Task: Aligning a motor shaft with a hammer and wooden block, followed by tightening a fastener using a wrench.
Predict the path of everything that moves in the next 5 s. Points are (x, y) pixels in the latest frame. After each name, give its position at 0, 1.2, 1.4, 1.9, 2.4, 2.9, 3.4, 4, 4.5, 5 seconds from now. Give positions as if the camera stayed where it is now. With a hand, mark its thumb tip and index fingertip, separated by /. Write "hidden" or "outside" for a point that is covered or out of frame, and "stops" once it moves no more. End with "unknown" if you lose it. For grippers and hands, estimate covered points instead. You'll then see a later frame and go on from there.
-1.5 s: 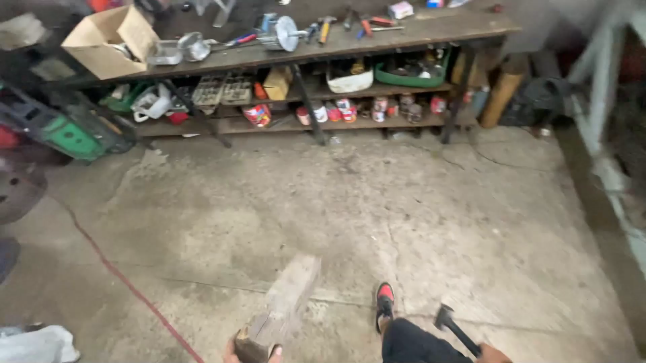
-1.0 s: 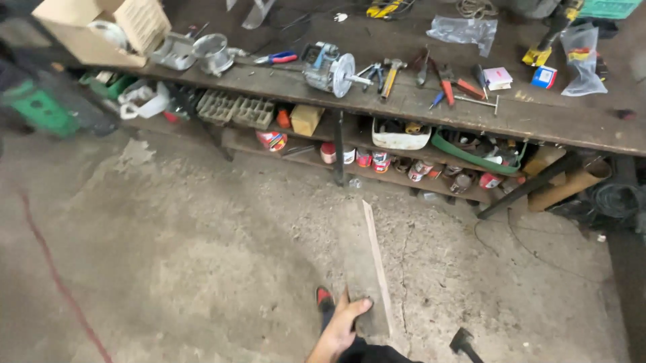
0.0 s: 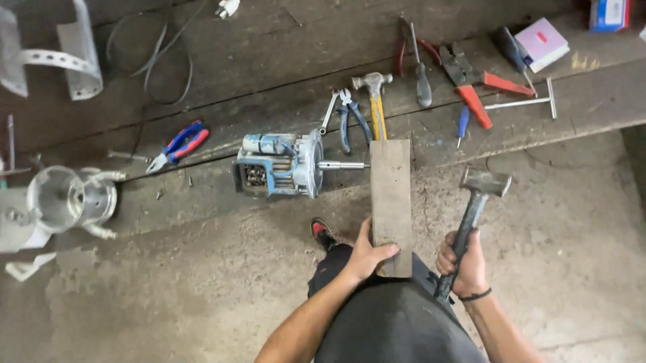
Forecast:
wooden block: (391, 207) (395, 207) (394, 207) (394, 208) (393, 206) (392, 206) (392, 205) (388, 115) (208, 39) (260, 33)
black-handled club hammer: (469, 222) (451, 221) (428, 221) (421, 224) (422, 227) (421, 228) (434, 228) (460, 215) (377, 57) (380, 57)
left hand: (396, 247)/(377, 218) (391, 245)/(372, 218) (391, 245)/(373, 218) (385, 246)/(369, 217) (386, 244)/(370, 216) (386, 242)/(370, 216) (385, 243)/(368, 216) (360, 215)/(325, 159) (196, 100)/(150, 57) (245, 45)/(231, 25)
right hand: (476, 226)/(450, 245) (463, 224)/(439, 241) (442, 223)/(423, 246) (437, 226)/(415, 250) (437, 231)/(416, 256) (437, 231)/(416, 257) (449, 231)/(427, 255) (455, 232)/(461, 246) (395, 86)/(410, 77) (360, 128)/(359, 118)

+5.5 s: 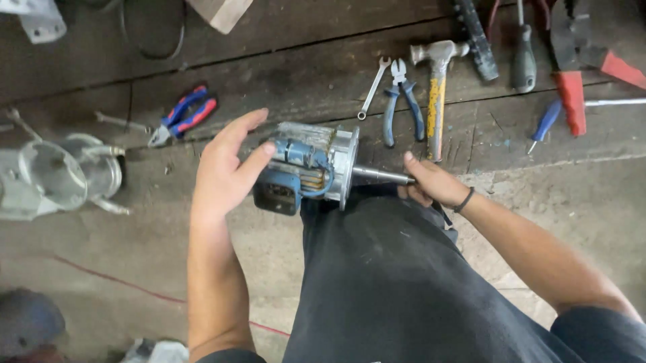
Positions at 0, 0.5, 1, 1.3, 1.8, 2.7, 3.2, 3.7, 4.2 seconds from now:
blue and silver electric motor: (306, 166) (315, 162) (311, 161) (313, 158) (313, 161) (315, 160) (320, 161) (316, 165) (316, 165)
small steel bolt: (167, 169) (167, 169) (167, 169) (167, 169) (167, 169) (167, 169) (167, 169) (181, 199) (203, 245)
left hand: (271, 146)/(264, 112) (314, 173)/(291, 149) (311, 176)/(294, 150) (310, 183)/(296, 154) (305, 186)/(293, 157) (300, 173)/(292, 153) (270, 194)/(267, 161) (156, 174)/(152, 165) (190, 242)/(201, 218)
right hand: (407, 153)/(403, 199) (399, 158)/(402, 177) (399, 163)/(399, 164) (399, 176)/(398, 182) (394, 179)/(395, 168) (394, 177)/(392, 175) (408, 149)/(406, 144) (334, 186)/(339, 174) (182, 242)/(184, 235)

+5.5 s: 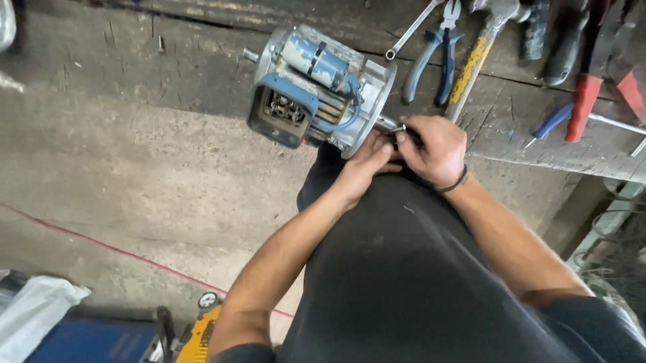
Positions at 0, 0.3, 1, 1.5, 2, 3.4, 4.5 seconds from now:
small steel bolt: (400, 128) (387, 120) (385, 124) hidden hidden hidden hidden
left hand: (389, 143)/(386, 124) (391, 122)/(399, 121) (393, 119)/(383, 107) (384, 118)/(387, 110) (388, 122)/(395, 119) (384, 128)/(383, 131) (387, 169)/(383, 153)
right hand: (399, 128)/(403, 114) (387, 127)/(398, 117) (386, 125)/(403, 116) (387, 120)/(402, 116) (382, 121)/(401, 112) (387, 107)/(405, 113) (391, 117)/(405, 107)

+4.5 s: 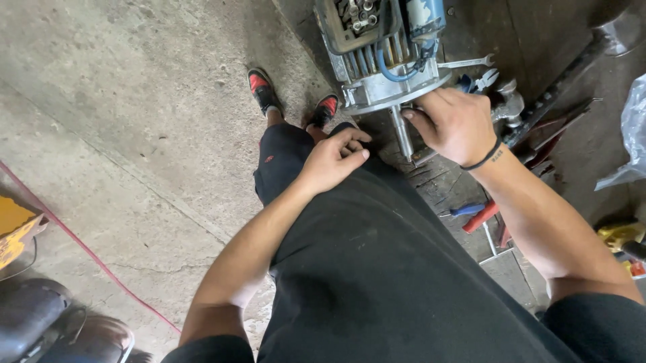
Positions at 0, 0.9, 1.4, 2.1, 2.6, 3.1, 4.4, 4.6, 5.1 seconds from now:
small steel bolt: hidden hidden hidden hidden hidden (416, 129) (406, 118) (405, 116) (399, 118)
left hand: (365, 154)/(368, 139) (383, 153)/(387, 131) (411, 133)/(403, 118) outside (329, 131)/(320, 118) (386, 139)/(385, 133) (386, 154)/(387, 111) (386, 154)/(388, 112) (380, 153)/(383, 113)
right hand: (409, 112)/(426, 113) (405, 113)/(426, 115) (411, 92)/(421, 112) (440, 160)/(443, 169) (393, 168)/(395, 160) (414, 136)/(417, 124) (395, 117)/(420, 127) (403, 121)/(413, 116) (398, 125)/(412, 113)

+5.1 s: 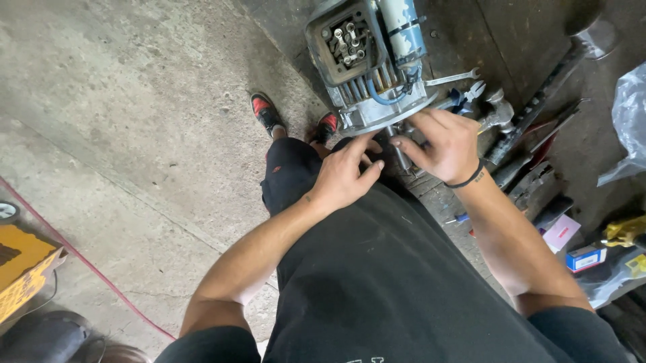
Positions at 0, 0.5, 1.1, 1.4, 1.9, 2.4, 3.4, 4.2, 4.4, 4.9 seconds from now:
silver combination wrench: (452, 78) (452, 78) (452, 78) (452, 78) (452, 78) (442, 83) (428, 117) (464, 70) (483, 49) (483, 49)
left hand: (380, 164)/(379, 126) (389, 163)/(385, 146) (400, 158)/(397, 148) (394, 158)/(394, 148) (396, 148)/(391, 135) (403, 136)/(400, 131) (409, 118)/(407, 125) (404, 164)/(399, 147) (414, 140)/(416, 119) (411, 129)/(411, 126)
right hand: (394, 137)/(406, 125) (392, 133)/(419, 131) (395, 123)/(416, 130) (427, 114)/(444, 124) (466, 73)/(473, 50) (453, 86)/(460, 73) (437, 114)/(441, 113) (479, 92)/(480, 82) (420, 123)/(415, 122) (408, 111)/(414, 123)

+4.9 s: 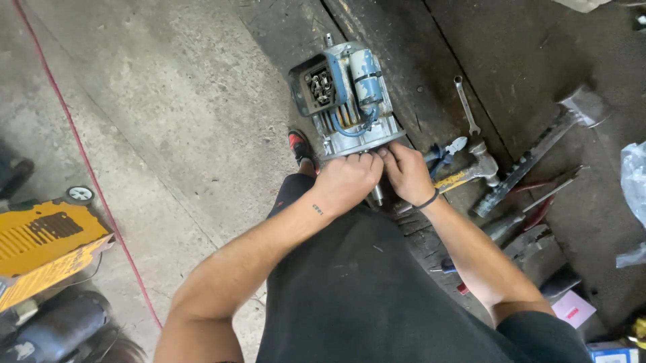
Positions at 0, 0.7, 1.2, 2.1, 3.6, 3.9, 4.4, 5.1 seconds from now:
silver combination wrench: hidden outside outside outside (399, 267) (390, 260) (388, 252) (385, 249)
left hand: (372, 163)/(372, 161) outside outside outside (334, 39)/(334, 39) (335, 37)/(327, 42) (340, 40)/(330, 46) (348, 33)/(320, 38)
right hand: (381, 151)/(389, 163) (430, 219)/(432, 225) (415, 213)/(417, 219) (376, 214)/(382, 213) (408, 271)/(406, 265) (399, 264)/(398, 258) (398, 256)/(400, 252) (396, 253)/(398, 252)

